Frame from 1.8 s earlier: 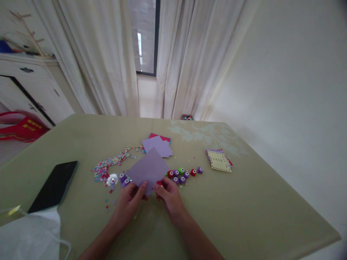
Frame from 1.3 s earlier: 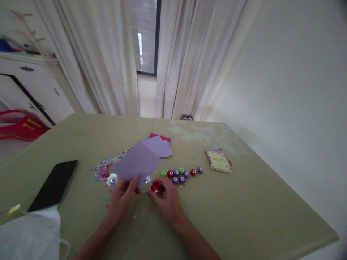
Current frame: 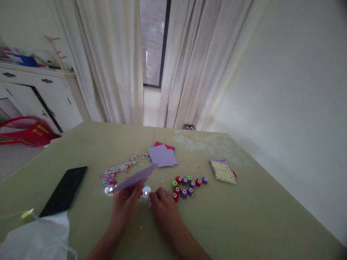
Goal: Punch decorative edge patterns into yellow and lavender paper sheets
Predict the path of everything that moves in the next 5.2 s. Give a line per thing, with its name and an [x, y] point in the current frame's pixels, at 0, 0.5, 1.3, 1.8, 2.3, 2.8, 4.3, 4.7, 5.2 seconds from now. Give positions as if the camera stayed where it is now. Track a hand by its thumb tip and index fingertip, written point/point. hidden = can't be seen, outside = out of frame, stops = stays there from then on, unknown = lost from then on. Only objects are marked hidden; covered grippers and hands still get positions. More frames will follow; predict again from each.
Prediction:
lavender paper sheet: [136, 178] [138, 176] [148, 175] [148, 175] [150, 178] [148, 179] [146, 179] [132, 170] [120, 168]
purple craft punch: hidden [157, 195] [164, 189] [163, 190] [165, 188] [164, 188] [165, 187] [160, 193] [167, 185]
left hand: [145, 181]/[141, 187] [148, 187]/[144, 203] [151, 187]/[146, 200] [152, 188]/[146, 204] [155, 191]/[148, 205] [154, 192]/[151, 199] [154, 189]/[149, 202] [141, 181]/[139, 192] [127, 176]/[132, 191]
right hand: [153, 199]/[151, 196] [153, 200]/[152, 187] [156, 195]/[161, 187] [155, 197]/[159, 186] [165, 187]/[164, 184] [165, 186]/[164, 185] [167, 183]/[164, 185] [158, 195]/[155, 184] [140, 195]/[139, 186]

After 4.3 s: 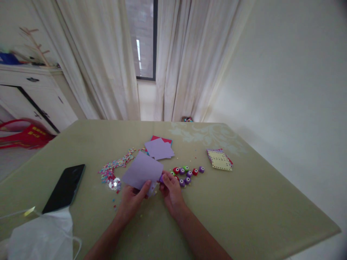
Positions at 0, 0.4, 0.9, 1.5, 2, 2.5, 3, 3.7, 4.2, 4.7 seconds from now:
lavender paper sheet: [143, 172] [129, 165] [115, 163] [135, 163] [140, 164] [140, 163] [144, 165] [148, 163] [148, 166] [144, 167]
green craft punch: hidden hidden [138, 180] [156, 173] [159, 172] [160, 172] [163, 173] [165, 176] [160, 185] [158, 181]
left hand: [151, 181]/[147, 193] [138, 174]/[137, 184] [123, 170]/[129, 184] [138, 174]/[138, 182] [146, 177]/[141, 186] [146, 177]/[142, 181] [149, 178]/[144, 185] [150, 181]/[145, 175] [151, 183]/[147, 178] unknown
right hand: [163, 174]/[161, 176] [156, 186]/[154, 176] [139, 187]/[137, 179] [156, 173]/[153, 167] [156, 173]/[158, 168] [155, 173]/[158, 168] [159, 171]/[160, 167] [160, 173]/[160, 175] [160, 174]/[160, 177] [161, 174]/[156, 177]

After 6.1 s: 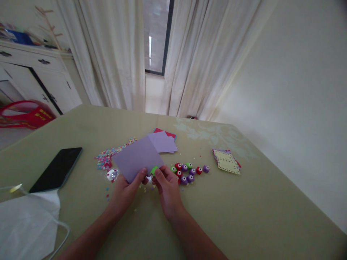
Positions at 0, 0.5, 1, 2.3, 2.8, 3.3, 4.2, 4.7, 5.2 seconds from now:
lavender paper sheet: [138, 159] [141, 160] [143, 160] [143, 161] [130, 154] [129, 144] [130, 156] [140, 156] [139, 155]
green craft punch: [155, 170] [157, 172] [158, 172] hidden [155, 175] [162, 174] [175, 172] hidden hidden
purple craft punch: hidden hidden hidden hidden hidden [129, 173] [156, 178] [157, 174] [157, 173]
left hand: [146, 169]/[144, 177] [147, 171]/[145, 183] [148, 172]/[146, 182] [148, 171]/[146, 182] [140, 164]/[139, 173] [131, 157]/[128, 156] [143, 164]/[141, 162] [149, 170]/[146, 168] [149, 170]/[146, 168]
right hand: [155, 169]/[155, 172] [153, 171]/[153, 177] [152, 171]/[153, 176] [153, 171]/[154, 178] [147, 176]/[152, 171] [140, 180]/[138, 167] [159, 170]/[155, 169] [152, 181]/[160, 164] [153, 179]/[160, 165]

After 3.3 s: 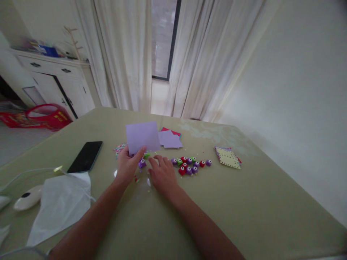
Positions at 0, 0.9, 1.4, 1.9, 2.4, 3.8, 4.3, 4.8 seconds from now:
lavender paper sheet: [143, 137] [143, 148] [151, 148] [151, 147] [155, 149] [149, 145] [135, 133] [140, 135]
green craft punch: [170, 163] [181, 160] stops
purple craft punch: [142, 163] [166, 165] [167, 162] [167, 162] [170, 160] [167, 168] hidden hidden
green craft punch: [147, 156] [147, 156] [147, 156] [147, 156] [147, 156] [147, 156] [147, 156] [155, 165]
left hand: [146, 147]/[142, 148] [155, 154]/[152, 154] [160, 159]/[157, 158] [160, 159]/[157, 158] [163, 161]/[160, 161] [159, 157]/[155, 158] [140, 145]/[136, 152] [145, 147]/[143, 147]
right hand: [151, 169]/[149, 159] [168, 159]/[164, 159] [163, 166]/[169, 155] [164, 165]/[169, 156] [169, 160]/[168, 161] [162, 166]/[163, 165] [160, 163]/[158, 157] [154, 168]/[154, 160]

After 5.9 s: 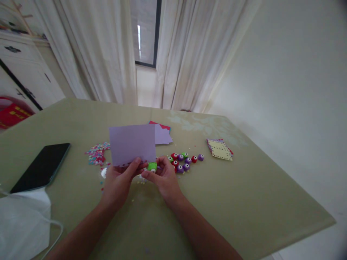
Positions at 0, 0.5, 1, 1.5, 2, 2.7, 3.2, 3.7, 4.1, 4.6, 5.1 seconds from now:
lavender paper sheet: [133, 144] [137, 150] [136, 158] [139, 173] [139, 156] [140, 153] [127, 147] [106, 140] [101, 138] [128, 141] [131, 144]
green craft punch: [152, 168] [155, 166] [158, 163] [159, 164] [157, 165] [155, 167] [154, 169] stops
purple craft punch: [119, 160] [119, 160] [119, 160] [119, 160] [119, 160] [119, 160] hidden hidden hidden [146, 173] [159, 163]
left hand: [141, 158]/[140, 160] [145, 161]/[141, 160] [146, 164]/[142, 163] [148, 171]/[146, 163] [148, 164]/[144, 164] [150, 167]/[146, 168] [142, 160]/[139, 166] [125, 150]/[124, 152] [118, 148]/[118, 153] [136, 155]/[134, 156] [138, 158]/[133, 159]
right hand: [141, 174]/[156, 164] [143, 171]/[152, 163] [146, 168]/[152, 162] [147, 166]/[152, 163] [153, 162]/[153, 167] [154, 161]/[156, 170] [145, 170]/[152, 166] [149, 168]/[146, 164] [119, 172]/[118, 166] [145, 179]/[143, 168] [152, 167]/[160, 160]

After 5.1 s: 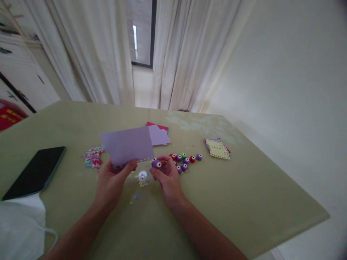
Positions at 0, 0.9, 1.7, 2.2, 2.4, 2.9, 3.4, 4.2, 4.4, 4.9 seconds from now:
lavender paper sheet: [128, 146] [131, 146] [138, 147] [139, 149] [140, 149] [141, 151] [143, 151] [140, 148] [144, 150] [144, 149]
purple craft punch: [156, 165] [159, 162] [158, 162] [158, 163] [158, 163] [159, 165] [159, 167] [166, 167] [171, 164] [170, 166]
left hand: [135, 160]/[130, 162] [138, 160]/[133, 161] [143, 163]/[139, 165] [143, 163]/[139, 165] [142, 163]/[139, 166] [143, 164]/[139, 167] [144, 165]/[139, 168] [142, 163]/[137, 164] [144, 164]/[139, 168] [138, 161]/[135, 166]
right hand: [150, 169]/[158, 161] [155, 163]/[159, 159] [158, 163]/[158, 158] [157, 163]/[158, 160] [155, 166]/[157, 159] [153, 168]/[158, 163] [152, 169]/[157, 166] [166, 156]/[162, 163] [160, 160]/[162, 163] [158, 165]/[160, 166]

